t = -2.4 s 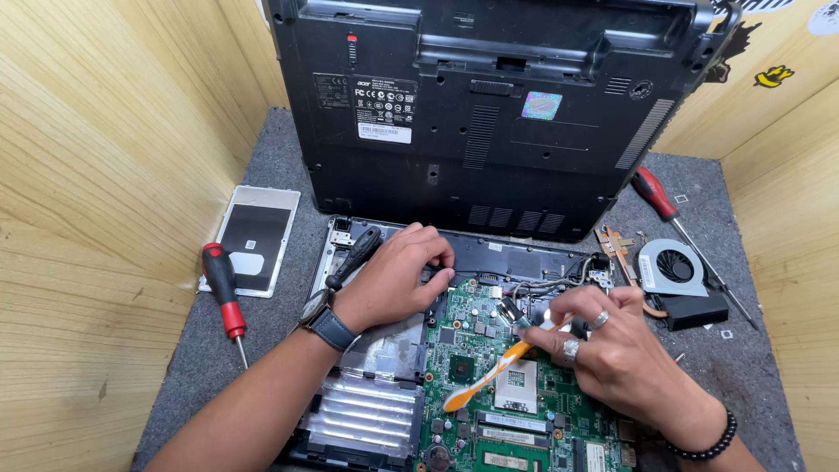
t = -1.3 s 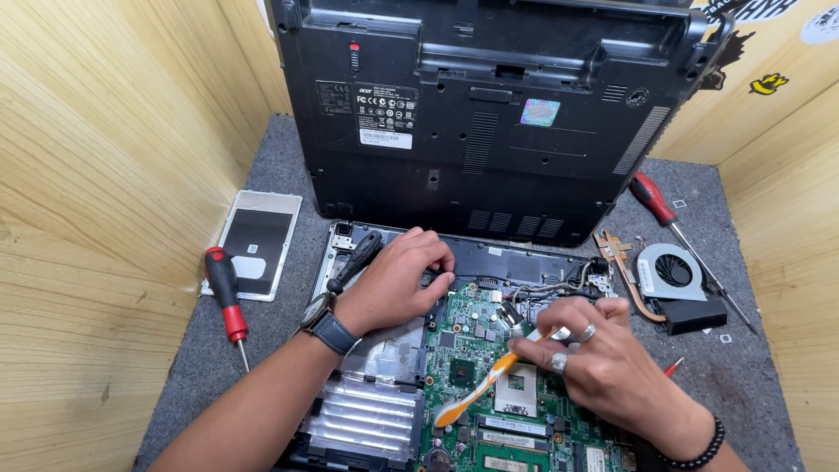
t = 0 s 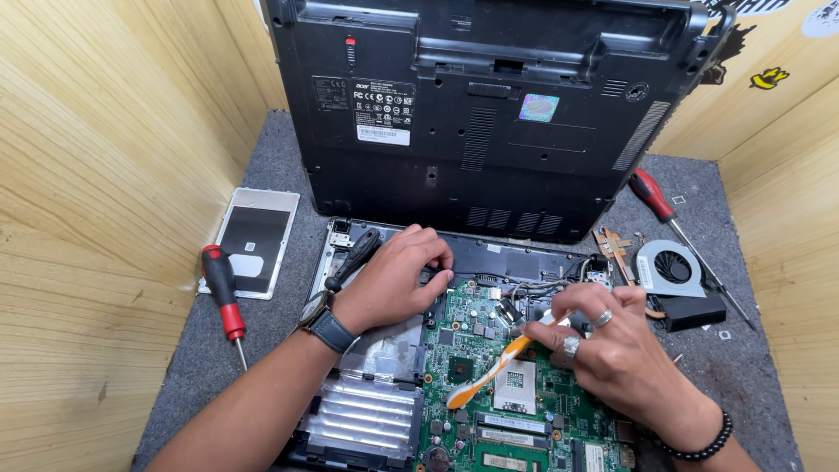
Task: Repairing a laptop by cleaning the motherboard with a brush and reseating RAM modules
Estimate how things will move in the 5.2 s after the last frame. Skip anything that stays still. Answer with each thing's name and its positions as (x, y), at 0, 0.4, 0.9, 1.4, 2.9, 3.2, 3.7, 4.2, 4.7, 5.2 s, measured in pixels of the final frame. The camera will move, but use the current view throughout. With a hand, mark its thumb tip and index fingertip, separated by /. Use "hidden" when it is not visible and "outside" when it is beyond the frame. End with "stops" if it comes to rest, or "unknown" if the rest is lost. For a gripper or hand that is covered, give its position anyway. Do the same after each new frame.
orange and white toothbrush: (516, 347) (498, 362) (514, 344) (512, 344) (521, 326) (522, 323) (513, 333) (549, 345) (558, 375) (546, 411)
right hand: (559, 335)/(525, 330) (548, 341)/(506, 347) (559, 334)/(525, 329) (552, 339)/(521, 330) (560, 332)/(531, 312) (564, 329)/(535, 311) (557, 349)/(526, 320) (617, 352)/(554, 337) (631, 399)/(562, 367) (601, 445)/(560, 399)

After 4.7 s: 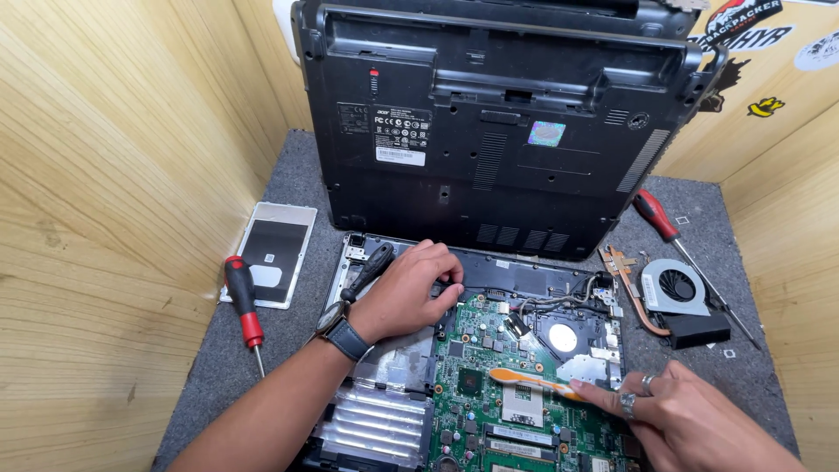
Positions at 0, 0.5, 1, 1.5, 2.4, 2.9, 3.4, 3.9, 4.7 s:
orange and white toothbrush: (565, 389) (553, 426) (555, 404) (570, 358) (591, 363) (567, 379) (596, 371) (569, 372) (600, 366)
right hand: (637, 415)/(569, 382) (608, 461)/(567, 414) (622, 395)/(550, 394) (582, 355)/(600, 351) (595, 367)/(623, 360) (569, 384)/(610, 369) (600, 379)/(632, 364) (576, 377)/(602, 364) (606, 373)/(640, 364)

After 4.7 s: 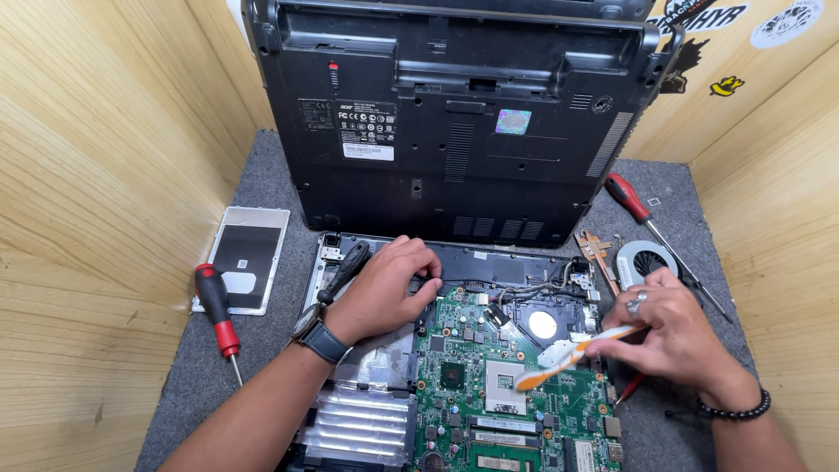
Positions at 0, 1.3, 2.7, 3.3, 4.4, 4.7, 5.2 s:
orange and white toothbrush: (581, 351) (561, 370) (561, 359) (559, 360) (624, 266) (583, 314) (555, 347)
right hand: (587, 358)/(619, 346) (570, 373)/(613, 352) (566, 364)/(614, 343) (566, 364)/(613, 345) (639, 269)/(664, 285) (595, 313)/(617, 315) (565, 346)/(592, 341)

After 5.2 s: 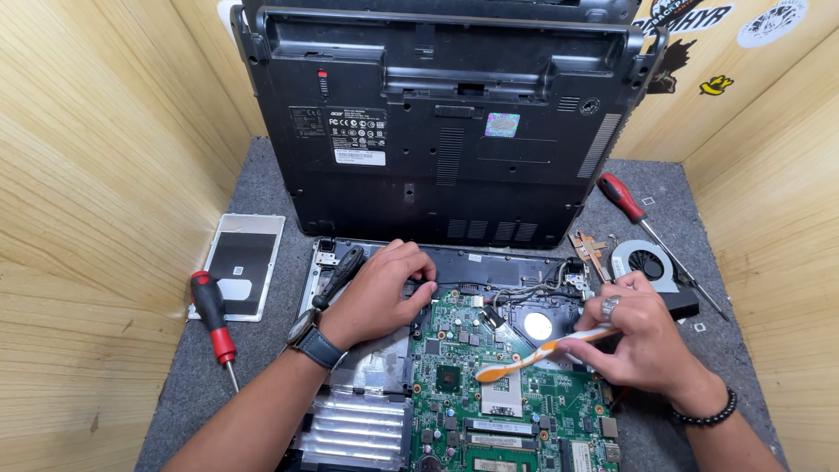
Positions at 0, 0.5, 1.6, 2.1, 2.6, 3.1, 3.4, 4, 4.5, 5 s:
orange and white toothbrush: (551, 347) (569, 349) (549, 373) (565, 363) (576, 351) (615, 261) (595, 295) (590, 287) stops
right hand: (560, 346)/(587, 340) (578, 345)/(620, 343) (555, 367)/(587, 357) (568, 358)/(599, 347) (584, 346)/(622, 342) (633, 267)/(653, 276) (532, 321)/(529, 302) (488, 326)/(496, 309) (489, 315)/(490, 317) (550, 304)/(549, 301)

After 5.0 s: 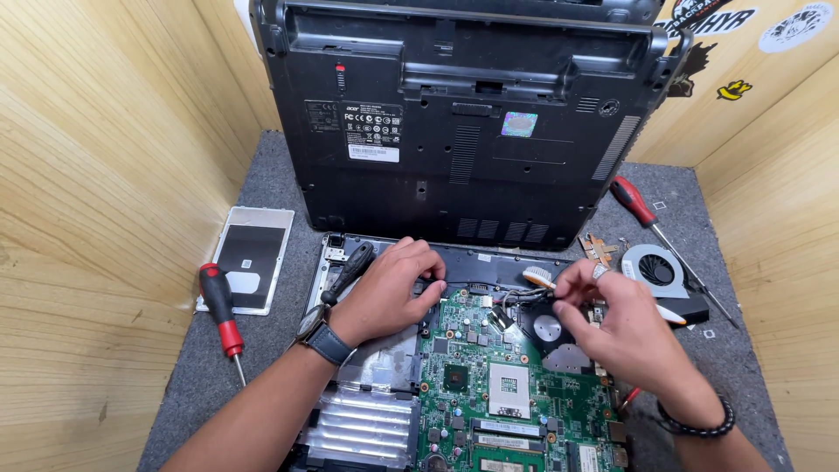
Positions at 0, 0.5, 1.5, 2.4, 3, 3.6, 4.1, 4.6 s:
small thin red screwdriver: (633, 395) (633, 395) (651, 369) (514, 353) (509, 352) (509, 349) (512, 348) (537, 317)
left hand: (443, 284)/(437, 285) (484, 368)/(482, 357) (491, 367)/(484, 353) (479, 361)/(490, 327) (478, 359)/(490, 327) (478, 360)/(490, 326) (477, 360)/(491, 327) (475, 351)/(485, 315)
right hand: (560, 307)/(559, 304) (699, 285)/(685, 288) (646, 386)/(644, 376) (514, 365)/(533, 360) (511, 365)/(527, 354) (512, 364)/(540, 382) (515, 363)/(534, 361) (547, 329)/(534, 316)

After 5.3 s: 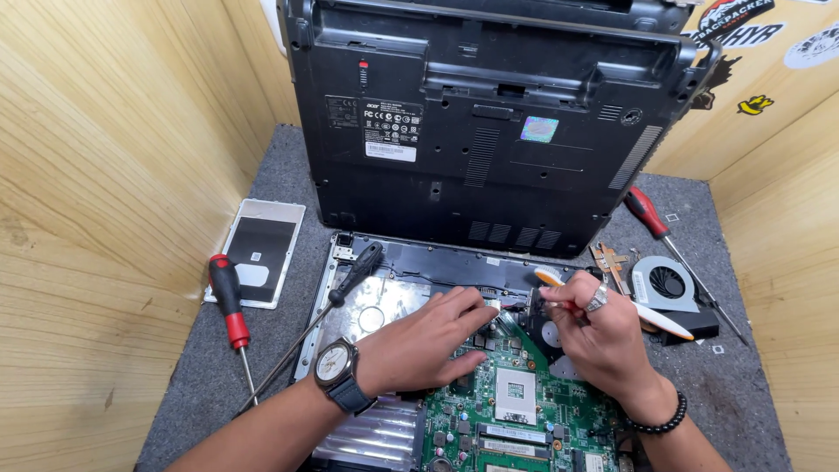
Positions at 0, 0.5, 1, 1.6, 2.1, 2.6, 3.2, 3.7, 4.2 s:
orange and white toothbrush: (616, 299) (616, 299) (616, 299) (605, 294) (592, 303) (573, 319) (588, 308) (562, 327) (577, 320)
small thin red screwdriver: (568, 307) (544, 332) (526, 348) (601, 265) (596, 258) stops
display cable with black connector: (537, 308) (521, 323) (505, 340) (488, 342) (488, 338) (490, 328) stops
left hand: (483, 356)/(496, 315) (498, 345)/(501, 318) (495, 347)/(508, 330) (482, 342)/(490, 341) (484, 337)/(493, 335) (487, 324)/(490, 324) (485, 324)/(491, 323) (484, 321)/(492, 317) (482, 323)/(488, 326)
right hand: (549, 299)/(546, 299) (530, 332)/(534, 339) (517, 342)/(514, 342) (621, 285)/(622, 253) (580, 304)/(573, 298) (568, 316)/(553, 314) (573, 308)/(560, 298) (548, 332)/(533, 324) (561, 322)/(552, 313)

